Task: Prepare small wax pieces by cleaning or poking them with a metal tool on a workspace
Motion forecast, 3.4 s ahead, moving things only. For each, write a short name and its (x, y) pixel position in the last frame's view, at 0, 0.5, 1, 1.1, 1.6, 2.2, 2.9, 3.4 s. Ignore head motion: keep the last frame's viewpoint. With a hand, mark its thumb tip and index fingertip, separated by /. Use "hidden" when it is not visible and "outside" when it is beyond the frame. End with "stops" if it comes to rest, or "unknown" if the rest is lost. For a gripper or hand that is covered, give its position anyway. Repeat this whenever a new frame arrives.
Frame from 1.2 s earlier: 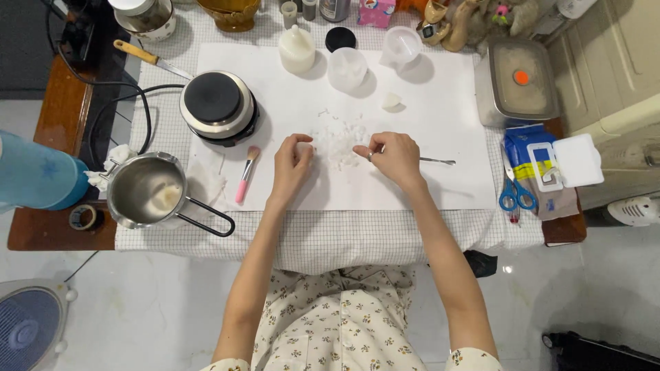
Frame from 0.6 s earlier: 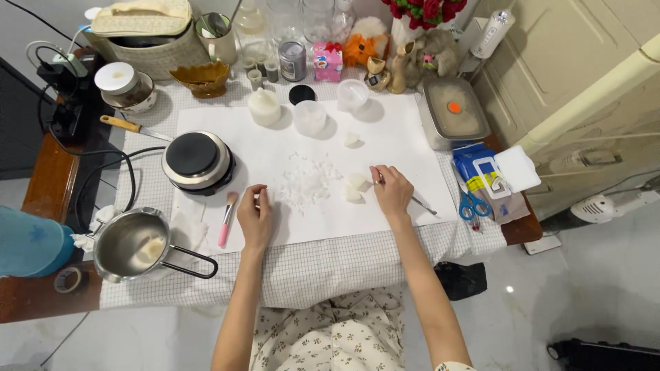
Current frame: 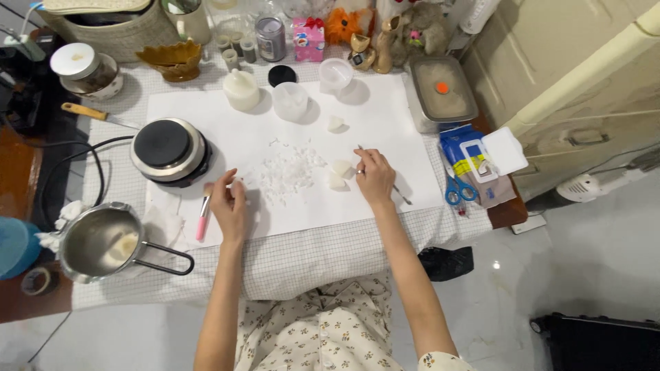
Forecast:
white wax chunk: (231, 189) (256, 175) (241, 173) (239, 173) (254, 174) (252, 170) (258, 173) (306, 266)
white checkered tablecloth: (315, 258) (315, 258) (315, 258) (315, 258) (315, 258) (315, 258) (315, 258) (308, 232)
wooden table drawer: hidden hidden hidden hidden hidden hidden (286, 323) (282, 296)
left hand: (239, 183)/(236, 174) (258, 172)/(262, 161) (257, 172)/(241, 154) (253, 171)/(242, 157) (266, 173)/(254, 165) (262, 171)/(251, 164) (267, 177)/(258, 168) (316, 273)/(310, 257)
right hand: (364, 162)/(356, 153) (362, 159)/(354, 150) (360, 174)/(353, 161) (355, 181)/(351, 166) (325, 302)/(315, 302) (298, 304)/(293, 298) (343, 302)/(331, 324) (326, 225)/(328, 236)

